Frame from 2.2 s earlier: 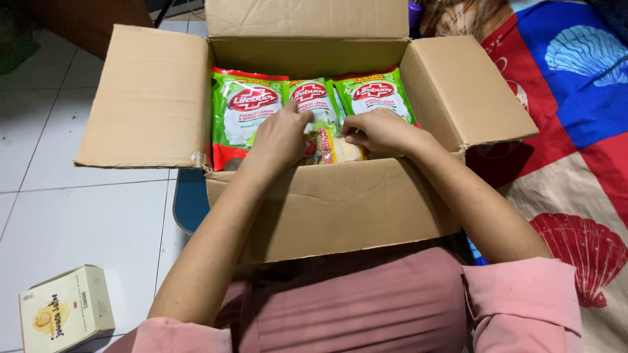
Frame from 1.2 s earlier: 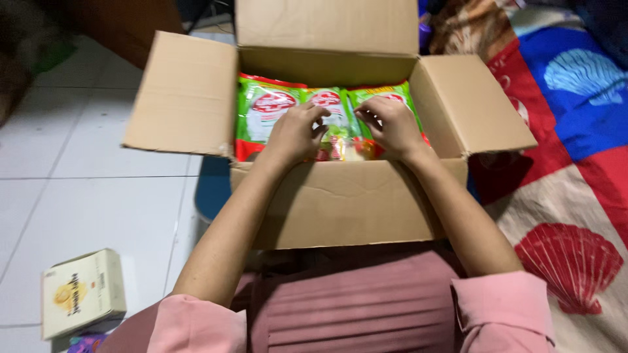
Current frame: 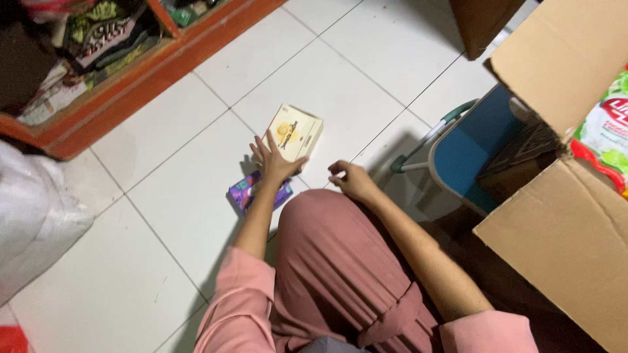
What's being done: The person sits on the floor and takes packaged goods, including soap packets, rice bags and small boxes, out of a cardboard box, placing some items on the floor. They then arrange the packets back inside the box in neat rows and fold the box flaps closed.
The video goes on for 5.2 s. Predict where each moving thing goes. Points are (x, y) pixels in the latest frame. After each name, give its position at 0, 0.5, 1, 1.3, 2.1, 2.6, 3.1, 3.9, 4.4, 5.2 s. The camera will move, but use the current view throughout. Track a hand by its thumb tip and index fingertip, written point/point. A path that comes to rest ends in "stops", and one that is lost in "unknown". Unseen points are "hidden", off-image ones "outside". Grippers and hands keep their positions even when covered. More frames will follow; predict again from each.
cream Juwara Satoe box: (293, 135) (292, 143) (296, 146) (289, 145) outside outside outside hidden hidden outside
purple patterned box: (253, 192) (253, 192) (253, 192) (253, 192) (253, 192) (253, 192) (253, 192) (253, 192) (253, 198) (266, 174)
left hand: (307, 162)/(266, 131) (300, 172)/(272, 139) (301, 198)/(237, 155) (261, 191)/(245, 165) outside outside outside (239, 216)/(196, 209) (258, 224)/(228, 192) (287, 243)/(178, 206)
right hand: (330, 178)/(331, 169) (326, 177)/(331, 164) (328, 165)/(341, 125) (365, 166)/(361, 127) outside outside outside (283, 185)/(280, 166) (267, 201)/(269, 181) (379, 203)/(432, 141)

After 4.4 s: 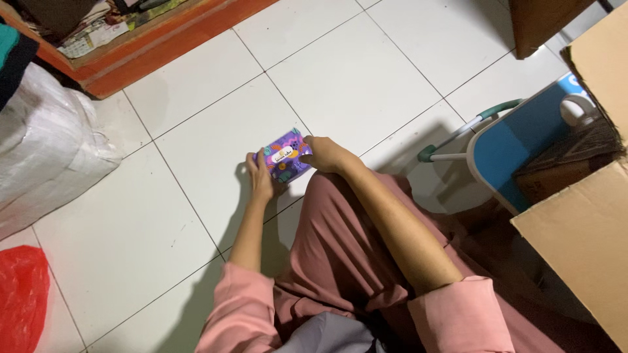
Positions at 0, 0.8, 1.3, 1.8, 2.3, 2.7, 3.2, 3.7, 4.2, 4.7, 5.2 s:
purple patterned box: (286, 157) (402, 104) hidden outside outside outside outside outside outside outside hidden
large cardboard box: (594, 196) (594, 196) (594, 196) (594, 196) (594, 196) (594, 196) outside outside outside outside outside
left hand: (283, 185)/(260, 148) (361, 185)/(269, 123) outside outside outside outside outside outside outside outside outside
right hand: (302, 160)/(306, 142) (495, 146)/(601, 73) unknown

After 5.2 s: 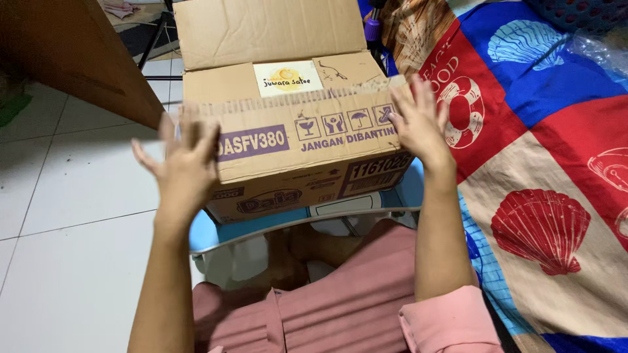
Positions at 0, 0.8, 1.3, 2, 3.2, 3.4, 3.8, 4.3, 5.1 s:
large cardboard box: (299, 127) (296, 137) (300, 143) (304, 138) (307, 139) (303, 138) (303, 141) (302, 144) (311, 143)
left hand: (214, 153)/(210, 126) (204, 57)/(166, 55) (148, 54)/(197, 79) (210, 130)/(202, 103) (208, 134)/(205, 106) (202, 129)/(202, 107) (200, 129)/(200, 110) (200, 127)/(199, 109) (210, 135)/(196, 107)
right hand: (390, 116)/(397, 85) (353, 28)/(375, 29) (387, 36)/(367, 60) (371, 64)/(356, 67) (411, 76)/(395, 77) (432, 74)/(400, 71) (382, 96)/(378, 78) (381, 101)/(377, 87) (386, 97)/(382, 82)

